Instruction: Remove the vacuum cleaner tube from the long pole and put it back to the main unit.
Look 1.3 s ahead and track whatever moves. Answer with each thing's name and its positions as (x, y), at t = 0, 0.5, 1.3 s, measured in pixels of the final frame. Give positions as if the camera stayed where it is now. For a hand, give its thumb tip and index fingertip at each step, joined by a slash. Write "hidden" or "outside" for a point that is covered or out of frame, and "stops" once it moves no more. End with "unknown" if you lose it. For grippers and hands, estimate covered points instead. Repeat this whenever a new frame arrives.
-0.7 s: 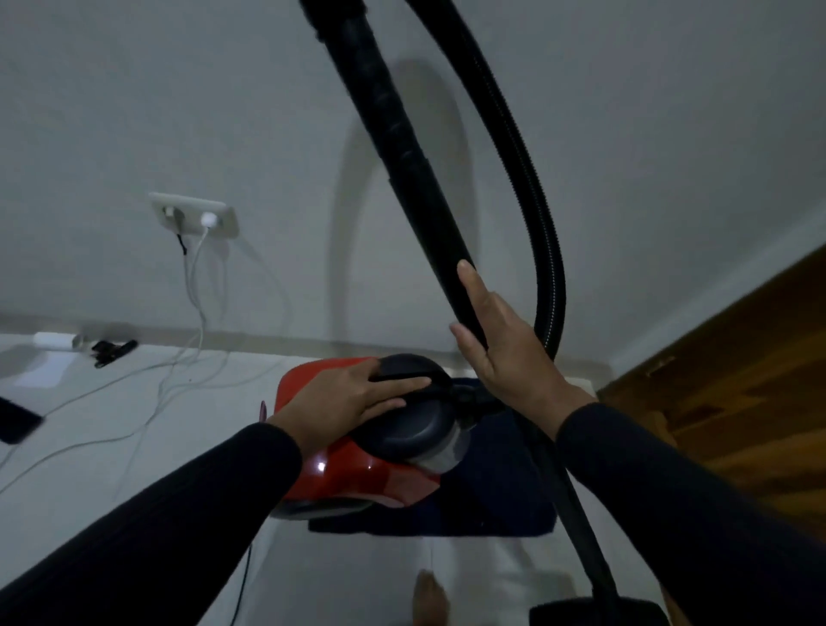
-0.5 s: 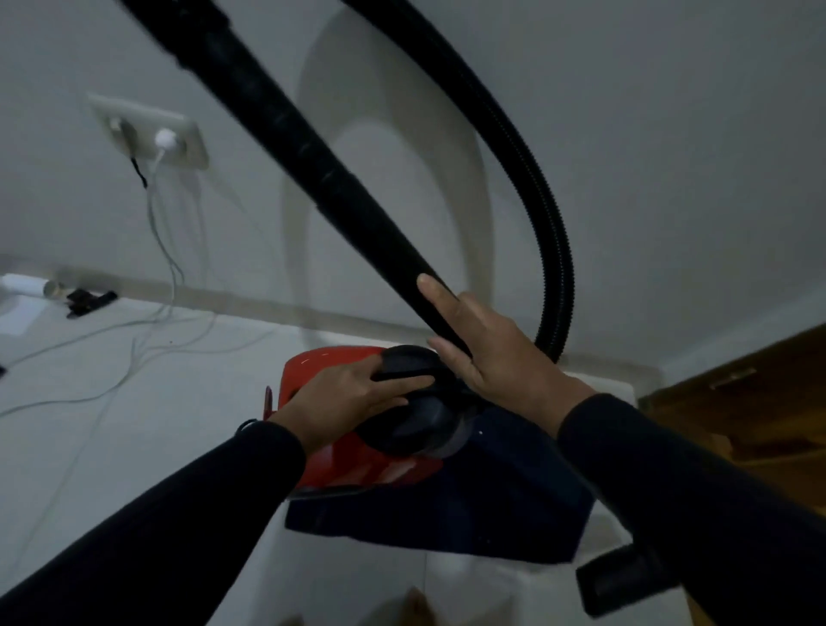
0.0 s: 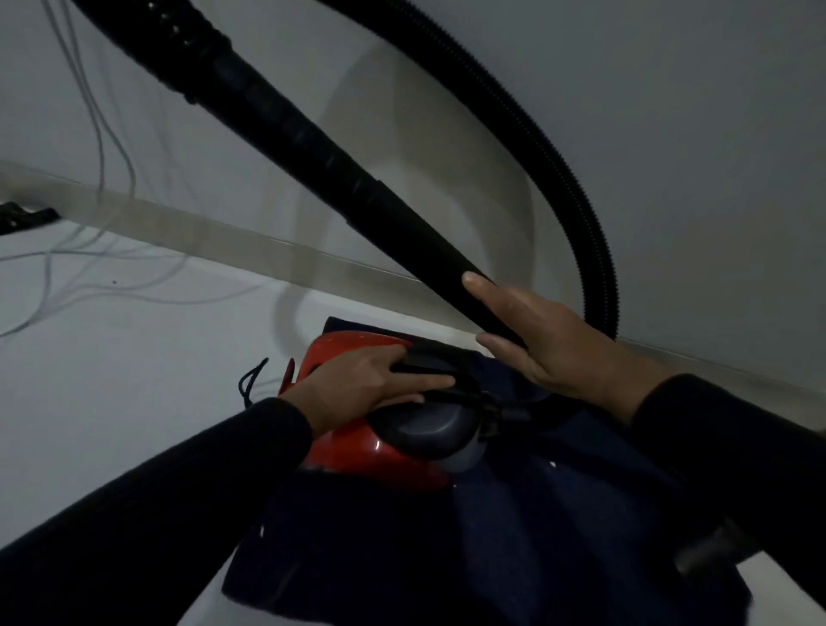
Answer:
long black vacuum pole with hose: (475, 299) (409, 336) (428, 340)
left hand: (429, 388)/(455, 363) (372, 374)/(353, 327) (349, 380)/(343, 341)
right hand: (476, 332)/(461, 267) (418, 369)/(401, 312) (432, 382)/(420, 317)

